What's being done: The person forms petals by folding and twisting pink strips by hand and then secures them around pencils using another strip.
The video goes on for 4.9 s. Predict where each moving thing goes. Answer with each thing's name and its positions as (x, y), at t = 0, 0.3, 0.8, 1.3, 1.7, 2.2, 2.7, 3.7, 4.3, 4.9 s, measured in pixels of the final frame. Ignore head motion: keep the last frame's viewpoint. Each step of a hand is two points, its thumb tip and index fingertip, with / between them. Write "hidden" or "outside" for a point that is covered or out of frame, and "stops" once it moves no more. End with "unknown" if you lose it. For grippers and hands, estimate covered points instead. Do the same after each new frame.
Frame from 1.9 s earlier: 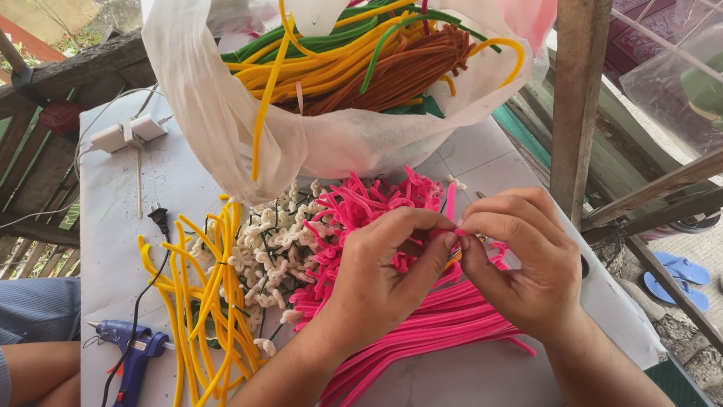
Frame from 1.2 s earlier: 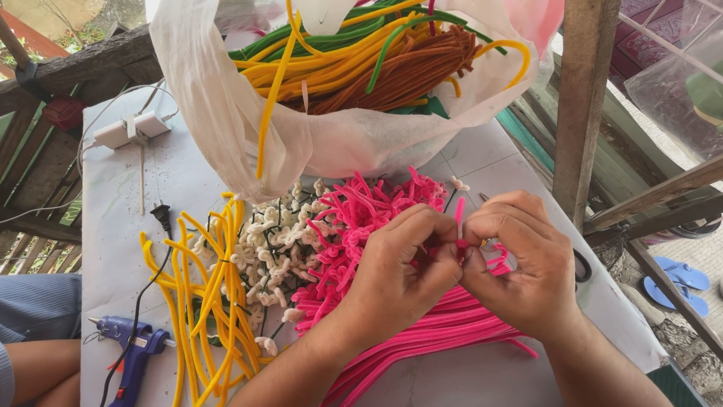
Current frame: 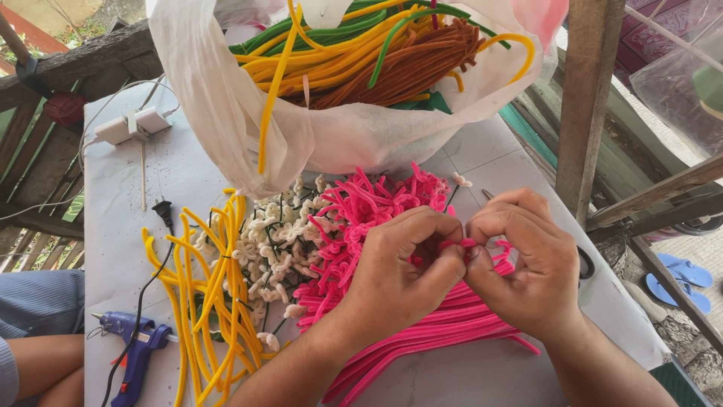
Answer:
small pink pipe-cleaner flower: (461, 244) (463, 235) (453, 223) (445, 219) (450, 227) (457, 225) (462, 219) (430, 224) (444, 268) hidden
left hand: (452, 247)/(461, 251) (427, 218)/(465, 217) (444, 229)/(440, 229) (443, 226)/(436, 223) (441, 235)/(450, 215) (453, 232)/(450, 219) (438, 213)/(456, 204) (424, 217)/(444, 219) (437, 259)/(459, 259) (350, 251)/(354, 215)
right hand: (475, 244)/(474, 253) (486, 228)/(485, 228) (461, 234)/(464, 225) (459, 228)/(461, 228) (463, 225)/(451, 194) (466, 219)/(472, 221) (463, 219)/(465, 207) (459, 231)/(451, 216) (467, 229)/(463, 177) (389, 302)/(385, 289)

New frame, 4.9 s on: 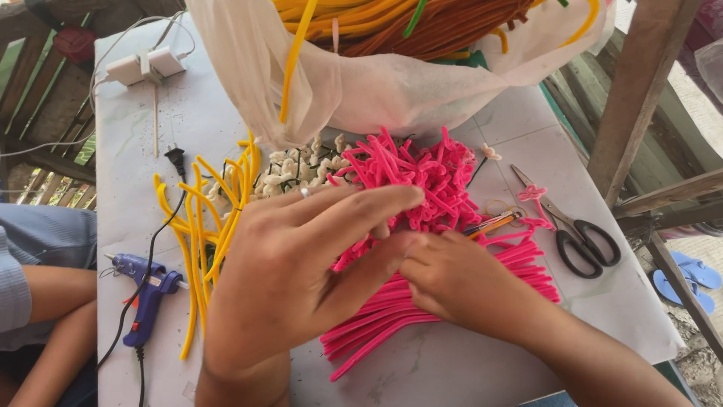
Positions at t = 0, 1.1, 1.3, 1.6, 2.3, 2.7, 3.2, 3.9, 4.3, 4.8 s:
bundle of pencils: (481, 230) (517, 187) (448, 162) (462, 184) (491, 205) (493, 214) (504, 224) (506, 230) (504, 234) (577, 272)
pink pipe-cleaner strip: hidden (624, 149) (565, 173) (523, 194) (573, 213) (584, 221) (573, 226) (586, 236) (587, 238) (557, 223)
left hand: (409, 237)/(418, 197) (484, 209)/(492, 199) (467, 174)/(457, 166) (506, 202)/(505, 185) (504, 241)/(495, 206) (500, 216)/(509, 183) (476, 224)/(487, 212) (488, 248)/(480, 218) (483, 239)/(478, 230) (484, 239)/(483, 248)
right hand: (413, 286)/(410, 273) (625, 167)/(624, 154) (565, 192)/(560, 181) (533, 191)/(517, 185) (566, 209)/(545, 198) (569, 213)/(549, 206) (550, 220)/(533, 215) (528, 228)/(523, 227) (526, 230)/(523, 228) (641, 222)/(588, 205)

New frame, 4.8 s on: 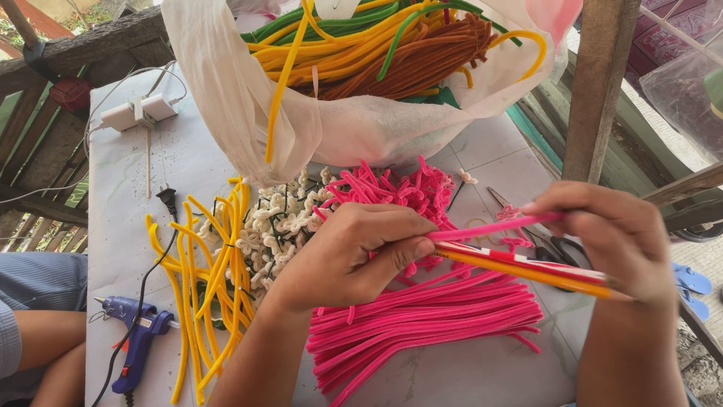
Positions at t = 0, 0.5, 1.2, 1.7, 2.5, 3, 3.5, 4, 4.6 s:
bundle of pencils: (514, 266) (485, 224) (540, 284) (531, 254) (533, 216) (499, 171) (471, 144) (466, 150) (433, 165)
pink pipe-cleaner strip: (503, 225) (491, 223) (484, 234) (484, 242) (447, 225) (433, 183) (431, 203) (436, 219) (426, 214)
left hand: (432, 242)/(436, 251) (436, 232)/(445, 223) (448, 270)/(462, 256) (456, 253)/(455, 242) (417, 233)/(424, 213) (424, 206)/(417, 157) (429, 230)/(431, 194) (432, 228)/(420, 220) (433, 223)/(439, 195)
right hand: (578, 220)/(536, 209) (590, 208)/(530, 216) (527, 111)/(500, 123) (514, 179)/(509, 169) (478, 224)/(450, 209) (442, 194)/(436, 202) (443, 204)/(435, 213) (441, 234)/(433, 214) (441, 218)/(452, 208)

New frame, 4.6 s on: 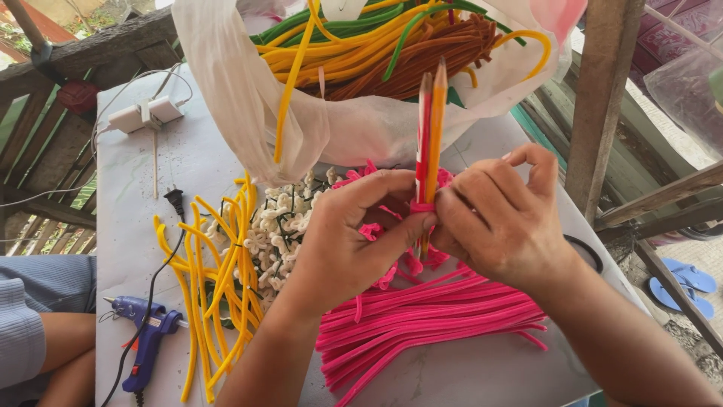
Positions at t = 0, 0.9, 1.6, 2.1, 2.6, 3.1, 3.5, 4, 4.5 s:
bundle of pencils: (428, 158) (486, 322) (428, 156) (398, 180) (426, 253) (439, 255) (458, 258) stops
pink pipe-cleaner strip: (423, 208) (441, 285) (467, 180) (446, 203) (351, 166) (446, 260) (484, 231) (464, 203) (451, 207)
left hand: (430, 217)/(435, 188) (438, 285)/(469, 277) (406, 198)/(401, 219) (458, 216)/(458, 204) (377, 182)/(371, 158) (460, 291)/(451, 276) (416, 232)/(443, 228) (456, 238)/(465, 226) (451, 238)/(451, 224)
right hand: (437, 211)/(448, 202) (461, 283)/(441, 308) (498, 191)/(482, 191) (470, 226)/(464, 226) (469, 257)/(463, 257) (474, 272)/(456, 245) (516, 229)/(507, 213) (493, 201)/(489, 207) (469, 215)/(467, 213)

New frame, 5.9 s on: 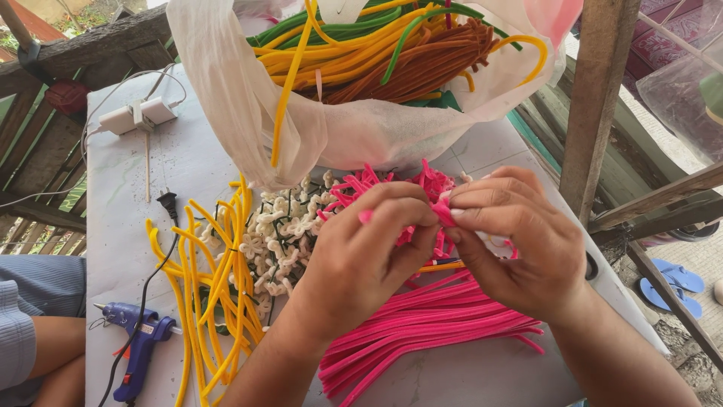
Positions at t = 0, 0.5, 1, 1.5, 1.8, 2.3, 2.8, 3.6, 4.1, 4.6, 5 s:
pink pipe-cleaner strip: (444, 210) (441, 251) (444, 250) (456, 297) (454, 324) (460, 266) (470, 297) (454, 299) (462, 309) (490, 272) (476, 251)
left hand: (433, 226)/(428, 218) (435, 241)/(429, 260) (424, 220)/(408, 248) (440, 298)/(408, 306) (441, 323)/(407, 329) (476, 353)/(493, 330) (454, 280)/(445, 280) (448, 310)/(439, 316) (457, 315)/(444, 348) (486, 288)/(477, 281) (475, 266)/(484, 235)
right hand: (451, 226)/(458, 221) (455, 260)/(451, 248) (456, 258)/(458, 245) (456, 303)/(460, 277) (482, 331)/(474, 318) (482, 266)/(482, 292) (468, 286)/(481, 315) (466, 313)/(464, 315) (480, 290)/(476, 285) (507, 263)/(491, 250) (489, 264)/(501, 253)

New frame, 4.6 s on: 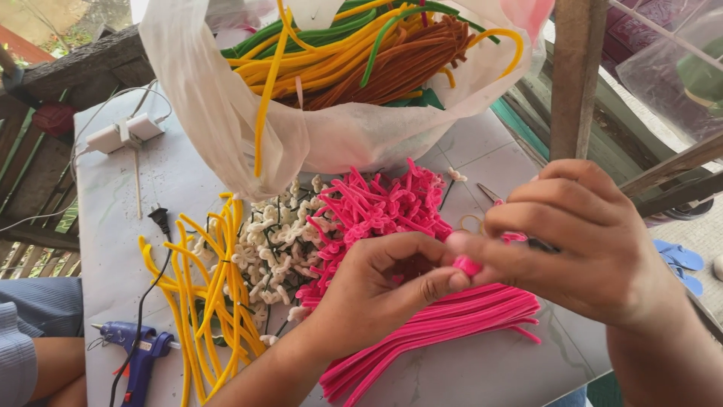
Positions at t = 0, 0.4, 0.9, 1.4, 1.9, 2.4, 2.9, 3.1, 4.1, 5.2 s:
pink pipe-cleaner strip: (465, 266) (451, 246) (442, 248) (442, 242) (448, 248) (448, 254) (448, 257) (455, 273) (450, 277) (443, 239)
left hand: (463, 281)/(455, 275) (449, 261)/(456, 230) (438, 261)/(439, 240) (443, 259)/(436, 236) (453, 269)/(436, 240) (442, 263)/(439, 246) (433, 264)/(432, 261) (431, 284)/(444, 285) (435, 270)/(445, 264) (437, 247)/(428, 257)
right hand: (480, 255)/(464, 244) (467, 258)/(477, 246) (453, 269)/(464, 260) (449, 258)/(460, 253) (459, 261)/(472, 257) (457, 266)/(467, 257) (454, 269)/(454, 248) (453, 273)/(450, 255) (454, 267)/(443, 284) (458, 253)/(460, 243)

